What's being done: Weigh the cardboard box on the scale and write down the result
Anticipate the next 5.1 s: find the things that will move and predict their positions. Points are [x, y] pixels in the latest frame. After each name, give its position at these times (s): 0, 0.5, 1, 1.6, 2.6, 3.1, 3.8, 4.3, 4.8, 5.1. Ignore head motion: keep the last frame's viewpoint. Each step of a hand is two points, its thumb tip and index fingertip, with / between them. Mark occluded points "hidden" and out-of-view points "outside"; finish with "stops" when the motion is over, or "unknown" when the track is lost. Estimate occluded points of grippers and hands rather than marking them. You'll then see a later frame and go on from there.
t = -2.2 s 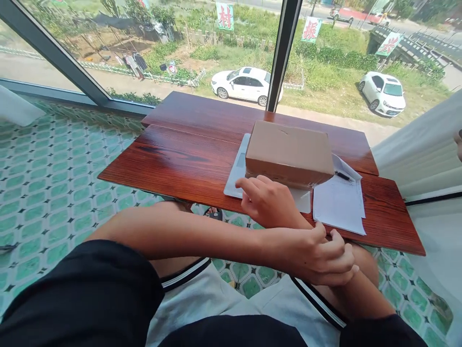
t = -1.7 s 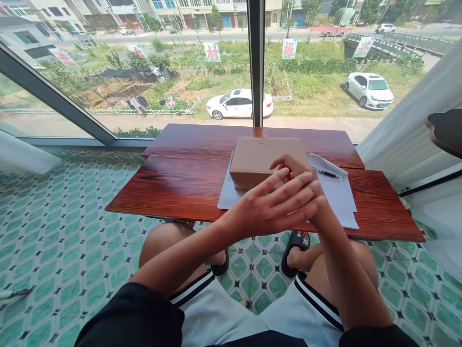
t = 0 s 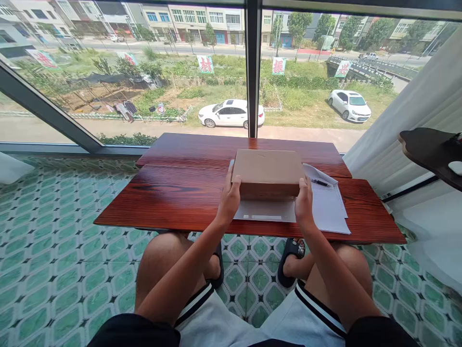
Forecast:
brown cardboard box: [268, 173] [269, 174] [269, 170] [252, 163] [189, 154] [183, 160] [187, 166] [185, 167] [184, 171] [183, 172]
left hand: [238, 175]/[237, 163] [238, 176]/[239, 162] [236, 176]/[233, 160] [216, 171]/[218, 154] [146, 160]/[146, 142] [139, 161]/[141, 146] [145, 165]/[149, 150] [147, 169]/[149, 153] [147, 177]/[152, 165] [148, 179]/[154, 169]
right hand: [303, 179]/[299, 171] [304, 179]/[297, 170] [305, 179]/[301, 169] [288, 172]/[283, 164] [228, 161]/[226, 156] [213, 165]/[218, 162] [207, 172]/[217, 169] [204, 175]/[217, 167] [196, 177]/[210, 166] [195, 178]/[209, 166]

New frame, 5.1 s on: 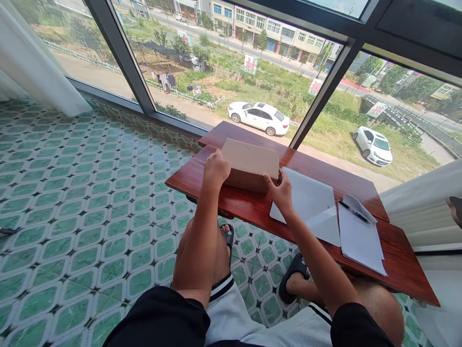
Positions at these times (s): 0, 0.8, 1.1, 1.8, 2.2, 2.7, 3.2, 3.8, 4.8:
black pen: [354, 212] [354, 212] [354, 212] [354, 212] [354, 212] [345, 207] [345, 207] [375, 217] [367, 218]
left hand: [223, 161]/[225, 153] [272, 176]/[288, 170] [292, 194]/[303, 197] [315, 237]/[315, 240] [324, 249]/[326, 253] [352, 272]/[366, 275] [350, 274]/[364, 278] stops
right hand: [266, 174]/[273, 167] [296, 182]/[287, 183] [309, 196]/[301, 204] [326, 220]/[333, 228] [354, 210]/[356, 218] [351, 212]/[348, 206] [353, 212]/[346, 209] [364, 209]/[370, 218] [348, 209]/[352, 219]

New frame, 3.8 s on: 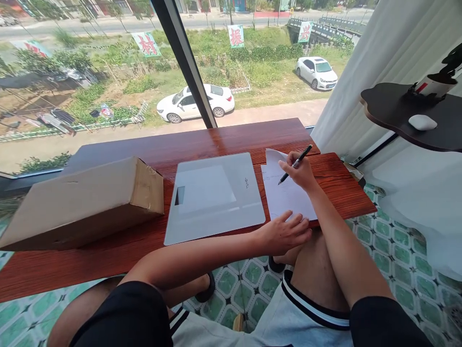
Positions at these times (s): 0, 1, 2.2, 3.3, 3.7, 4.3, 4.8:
black pen: [295, 164] [292, 168] [289, 168] [293, 170] [273, 164] stops
right hand: [279, 162]/[292, 168] [271, 170]/[280, 177] [272, 170]/[280, 177] [278, 162]/[280, 161] [284, 166]/[282, 160] [287, 168]/[286, 165] [276, 159]/[277, 169]

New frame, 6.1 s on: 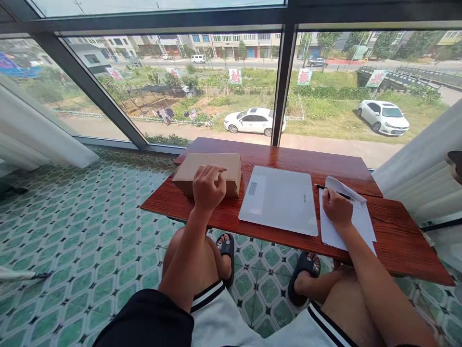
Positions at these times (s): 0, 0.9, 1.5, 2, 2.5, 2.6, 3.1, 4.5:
brown cardboard box: [209, 172] [209, 172] [209, 175] [211, 175] [211, 175] [211, 175] [207, 171] [245, 169]
left hand: [220, 175]/[227, 171] [177, 172]/[173, 155] [185, 171]/[175, 164] [189, 173]/[182, 168] [189, 173]/[182, 168] [189, 173]/[182, 168] [184, 171]/[176, 164] [217, 174]/[204, 157]
right hand: [326, 192]/[327, 198] [278, 174]/[279, 168] [230, 172]/[243, 164] [225, 176]/[240, 164] [226, 175]/[237, 162] [225, 175]/[238, 162] [224, 176]/[239, 161] [271, 200]/[286, 172]

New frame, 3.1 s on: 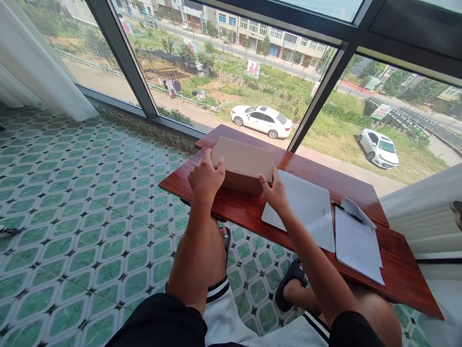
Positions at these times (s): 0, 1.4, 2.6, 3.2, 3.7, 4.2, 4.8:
brown cardboard box: [243, 165] [289, 174] [323, 184] [324, 191] [321, 194] stops
left hand: [221, 160]/[211, 150] [266, 174]/[252, 152] [295, 183]/[289, 168] [296, 187]/[290, 174] [293, 187]/[288, 175] stops
right hand: [260, 174]/[271, 163] [308, 210]/[322, 186] [347, 213]/[351, 190] [348, 216]/[352, 196] [345, 216]/[349, 197] [343, 217]/[348, 198] [350, 214]/[348, 198]

